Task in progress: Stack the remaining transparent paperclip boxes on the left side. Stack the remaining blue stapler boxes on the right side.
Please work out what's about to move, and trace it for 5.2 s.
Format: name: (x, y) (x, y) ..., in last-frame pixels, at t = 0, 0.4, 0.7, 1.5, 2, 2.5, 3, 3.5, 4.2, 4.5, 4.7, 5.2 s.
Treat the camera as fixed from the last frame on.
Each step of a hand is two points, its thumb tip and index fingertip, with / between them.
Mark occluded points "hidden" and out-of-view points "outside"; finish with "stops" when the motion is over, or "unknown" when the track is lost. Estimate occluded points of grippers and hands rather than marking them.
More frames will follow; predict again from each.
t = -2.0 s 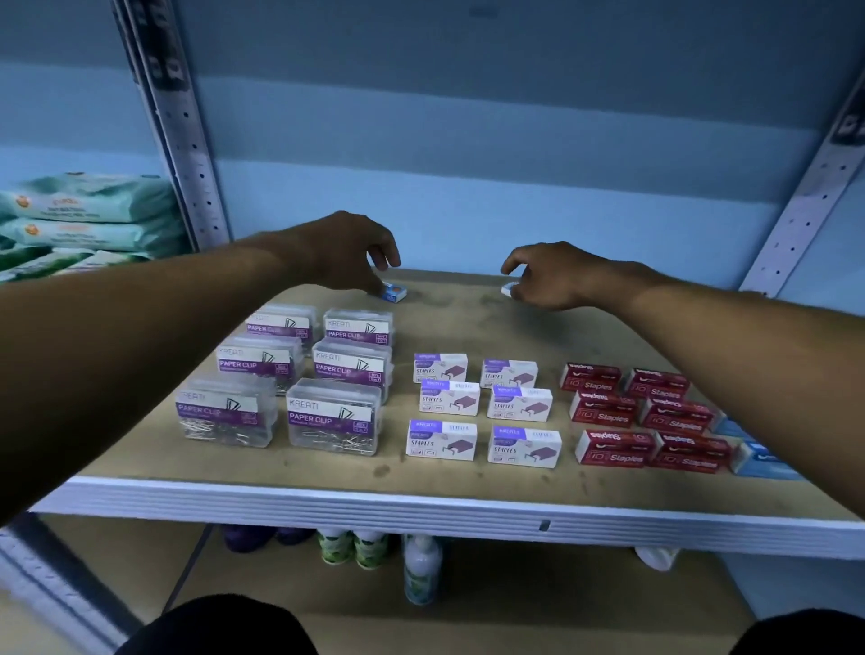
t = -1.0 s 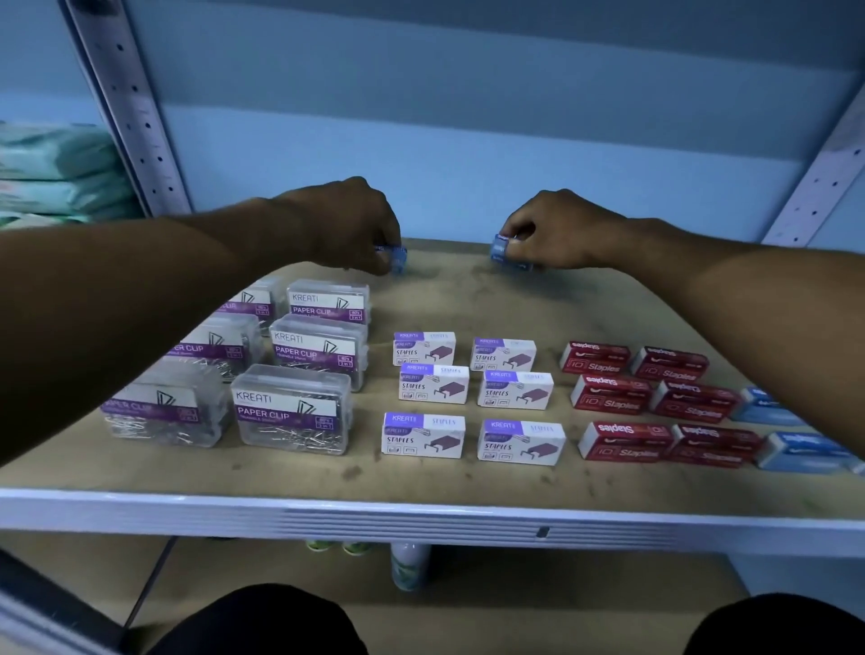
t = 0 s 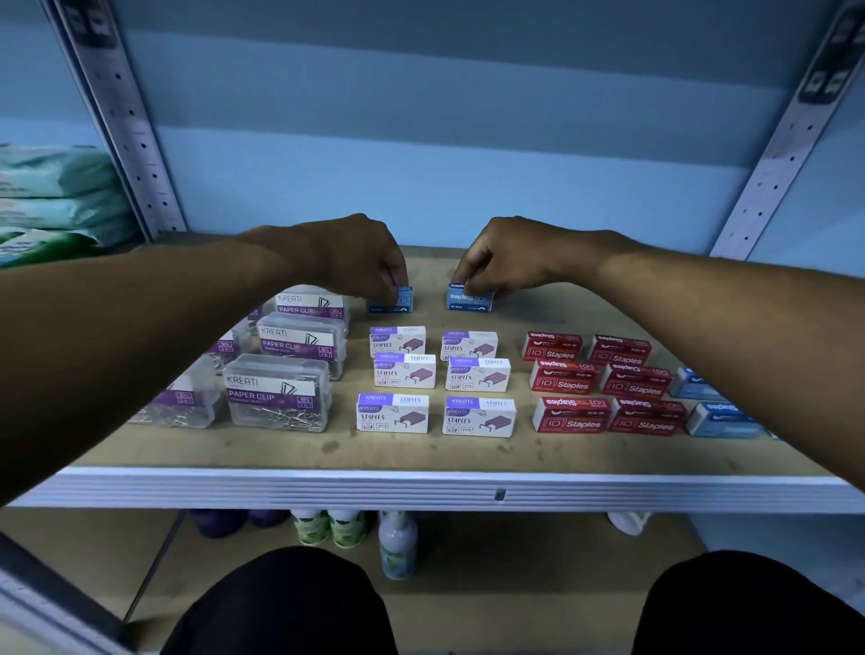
blue staples box: (391, 300) (393, 301) (401, 287) (388, 298) (451, 285) (631, 303) (687, 349) (704, 349) stops
blue staples box: (469, 298) (469, 297) (480, 282) (473, 304) (548, 293) (725, 327) (780, 361) (798, 364) stops
blue staples box: (724, 421) (724, 421) (724, 421) (724, 421) (724, 421) (724, 421) (724, 421) (724, 421) (724, 421) (724, 421) (736, 413) (750, 420)
left hand: (393, 295)/(404, 290) (405, 305)/(405, 288) (413, 281)/(421, 262) (380, 296)/(389, 285) (447, 287)/(453, 273) (632, 304)/(633, 291) (692, 351)/(690, 334) (707, 349)/(709, 326) (808, 400)/(785, 384) (807, 430)/(795, 402) (782, 431)/(792, 396) (782, 436)/(796, 401)
right hand: (469, 287)/(454, 284) (474, 298)/(459, 289) (480, 281)/(451, 275) (467, 302)/(447, 279) (544, 284)/(528, 276) (702, 318)/(686, 308) (749, 354)/(732, 340) (762, 342)/(739, 329) outside/(848, 386) outside/(830, 397) (842, 435)/(812, 401) (842, 428)/(809, 409)

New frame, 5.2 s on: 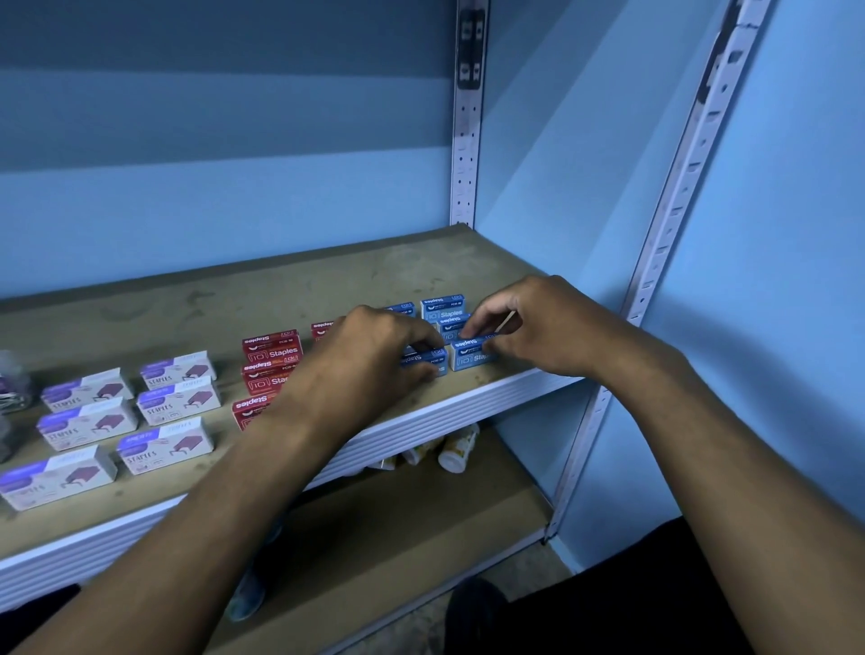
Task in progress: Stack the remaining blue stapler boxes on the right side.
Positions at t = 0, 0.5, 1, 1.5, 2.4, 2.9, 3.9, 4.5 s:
blue staples box: (407, 339) (407, 339) (407, 339) (411, 335) (426, 328) (431, 344) stops
blue staples box: (456, 328) (456, 328) (456, 328) (457, 328) (468, 319) (472, 336) stops
left hand: (438, 368)/(445, 337) (446, 364)/(453, 336) (422, 344)/(430, 315) (410, 339)/(428, 311) (425, 326)/(440, 305) (432, 340)/(444, 324) (448, 361)/(445, 323) (443, 324)/(437, 299)
right hand: (487, 346)/(462, 339) (483, 349)/(460, 338) (477, 320)/(456, 303) (470, 325)/(452, 312) (480, 315)/(463, 305) (483, 328)/(464, 321) (479, 356)/(461, 333) (471, 310)/(464, 298)

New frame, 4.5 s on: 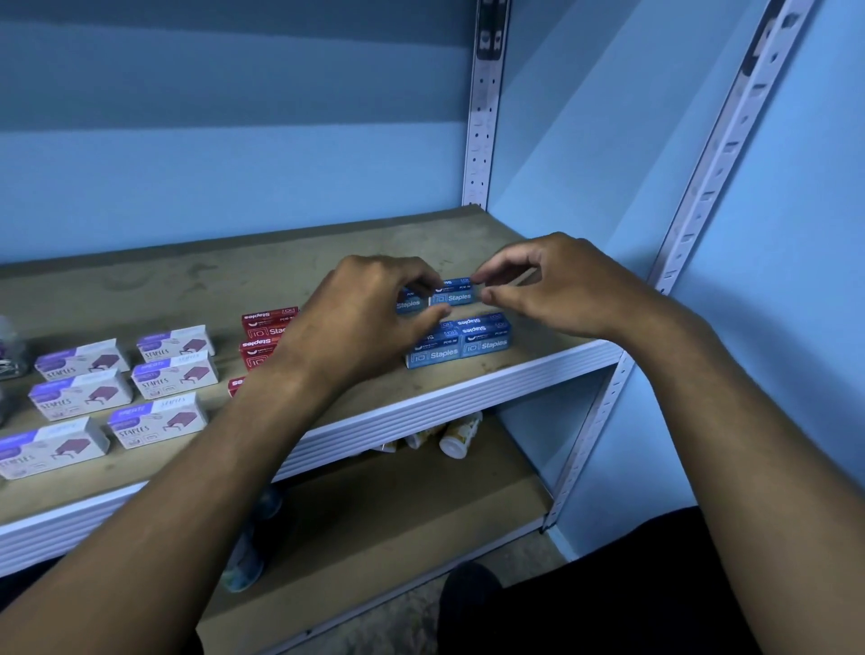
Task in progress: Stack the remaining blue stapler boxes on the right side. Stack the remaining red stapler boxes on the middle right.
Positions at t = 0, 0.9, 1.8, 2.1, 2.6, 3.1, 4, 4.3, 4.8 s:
blue staples box: (409, 298) (412, 296) (435, 313) (436, 318) (434, 324) (430, 321) (430, 321) hidden hidden
blue staples box: (451, 292) (449, 290) (476, 308) (474, 314) (475, 318) (473, 317) (473, 317) hidden hidden
left hand: (451, 308)/(446, 281) (399, 287)/(424, 274) (427, 310)/(450, 295) (428, 315)/(450, 302) (423, 312)/(451, 310) (457, 354)/(456, 291) (341, 322)/(348, 294) (289, 328)/(301, 303) (268, 345)/(293, 322)
right hand: (481, 294)/(473, 281) (470, 282)/(448, 277) (493, 299)/(471, 291) (491, 306)/(469, 300) (492, 300)/(468, 305) (487, 351)/(463, 314) (417, 297)/(396, 281) (361, 309)/(340, 297) (347, 325)/(316, 316)

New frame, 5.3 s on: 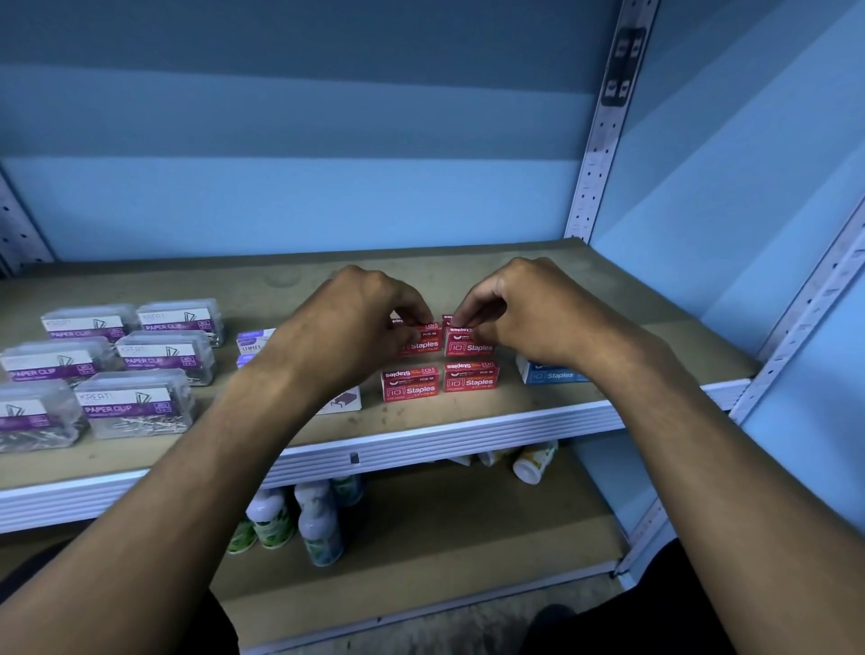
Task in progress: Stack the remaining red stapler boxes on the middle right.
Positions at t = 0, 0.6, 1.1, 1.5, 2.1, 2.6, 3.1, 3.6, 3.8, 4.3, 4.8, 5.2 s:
red staples box: (419, 339) (423, 361) (421, 368) stops
red staples box: (469, 342) (470, 357) (469, 364) stops
red staples box: (418, 328) (418, 328) (418, 328) (418, 328) (418, 328) (418, 328) (418, 328) (416, 328) (415, 329) (421, 329) (424, 339) (421, 351)
red staples box: (451, 321) (451, 321) (451, 321) (451, 321) (451, 321) (451, 321) (451, 321) (461, 326) (460, 328) (460, 328) (461, 338) (459, 348)
left hand: (414, 330)/(434, 317) (417, 351)/(440, 336) (418, 348)/(436, 347) (426, 377)/(440, 353) (437, 383)/(433, 356) (437, 382)/(437, 354) (424, 339)/(438, 319) (426, 331)/(444, 309) (415, 323)/(434, 307) (412, 320)/(439, 309) (415, 336)/(440, 304) (411, 347)/(438, 320)
right hand: (470, 332)/(451, 321) (474, 344)/(451, 338) (470, 344)/(449, 349) (461, 383)/(449, 355) (460, 384)/(443, 354) (460, 384)/(441, 351) (464, 326)/(448, 305) (465, 321)/(447, 298) (468, 319)/(446, 311) (466, 315)/(444, 315) (465, 324)/(443, 321) (465, 334)/(441, 335)

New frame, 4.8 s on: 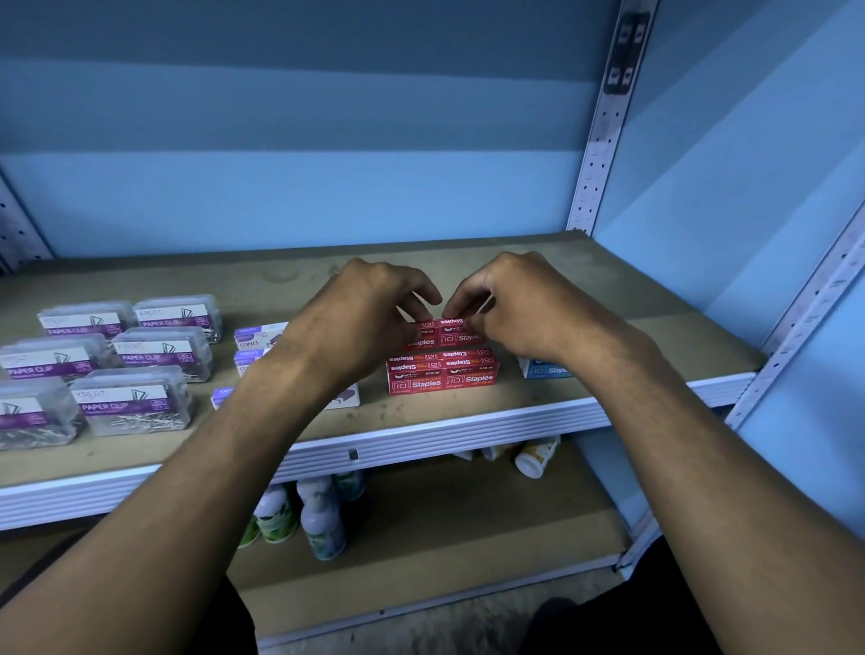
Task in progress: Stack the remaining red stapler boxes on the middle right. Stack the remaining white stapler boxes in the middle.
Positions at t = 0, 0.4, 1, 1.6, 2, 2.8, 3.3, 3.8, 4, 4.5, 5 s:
red staples box: (423, 334) (420, 346) (425, 352) (418, 351) stops
red staples box: (461, 332) (459, 343) (457, 349) (457, 347) (457, 347) hidden hidden hidden hidden hidden hidden
white and purple staples box: (247, 361) (247, 361) (247, 361) (247, 361) (247, 361) (247, 361) (251, 367) (244, 368) (239, 371) (248, 383) (257, 383)
left hand: (414, 330)/(439, 299) (410, 342)/(437, 315) (421, 339)/(439, 321) (428, 383)/(444, 302) (428, 382)/(443, 301) (287, 356)/(299, 336) (266, 359)/(289, 340) (257, 359)/(279, 340) (249, 357)/(277, 341) (244, 366)/(278, 359) (247, 376)/(292, 356)
right hand: (465, 319)/(442, 316) (465, 329)/(440, 330) (462, 337)/(440, 338) (457, 387)/(439, 347) (447, 390)/(428, 333) (331, 345)/(315, 326) (335, 353)/(307, 349) (327, 353)/(303, 343) (321, 357)/(300, 349) (329, 358)/(300, 365) (329, 357)/(295, 371)

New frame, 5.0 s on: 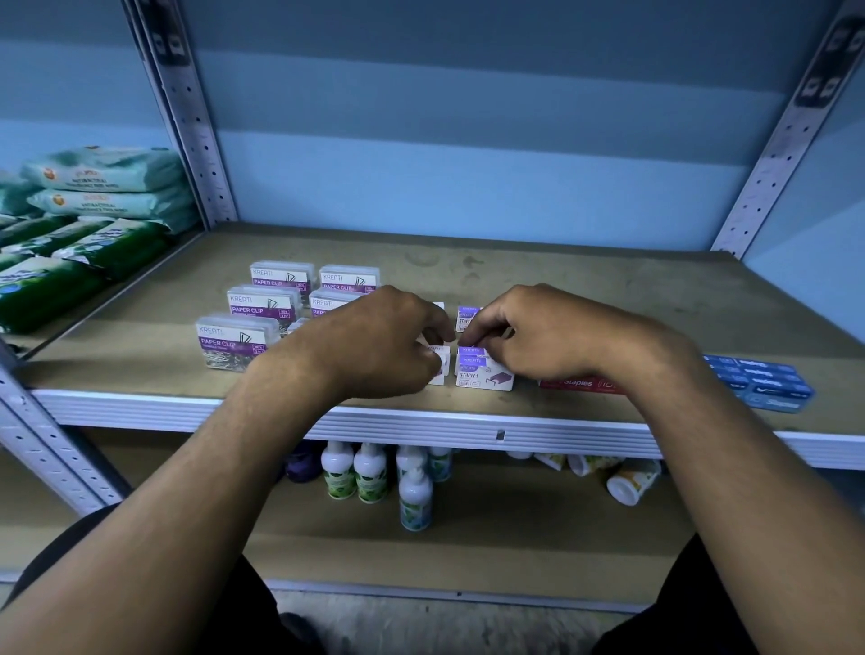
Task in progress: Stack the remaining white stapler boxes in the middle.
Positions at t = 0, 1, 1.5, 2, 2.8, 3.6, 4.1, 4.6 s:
white and purple staples box: (425, 314) (425, 314) (425, 314) (425, 314) (430, 314) (434, 336) (436, 346) (439, 345)
white and purple staples box: (468, 317) (468, 317) (468, 317) (468, 317) (478, 317) (479, 338) (475, 347) (477, 346)
left hand: (426, 344)/(459, 334) (448, 376)/(451, 349) (445, 335)/(452, 307) (431, 309)/(445, 283) (412, 299)/(442, 297) (425, 328)/(452, 322) (436, 328)/(457, 337) (450, 382)/(455, 340)
right hand: (492, 340)/(457, 348) (478, 377)/(462, 353) (470, 328)/(463, 319) (480, 313)/(463, 296) (496, 308)/(462, 300) (497, 331)/(462, 326) (492, 331)/(454, 341) (478, 384)/(452, 342)

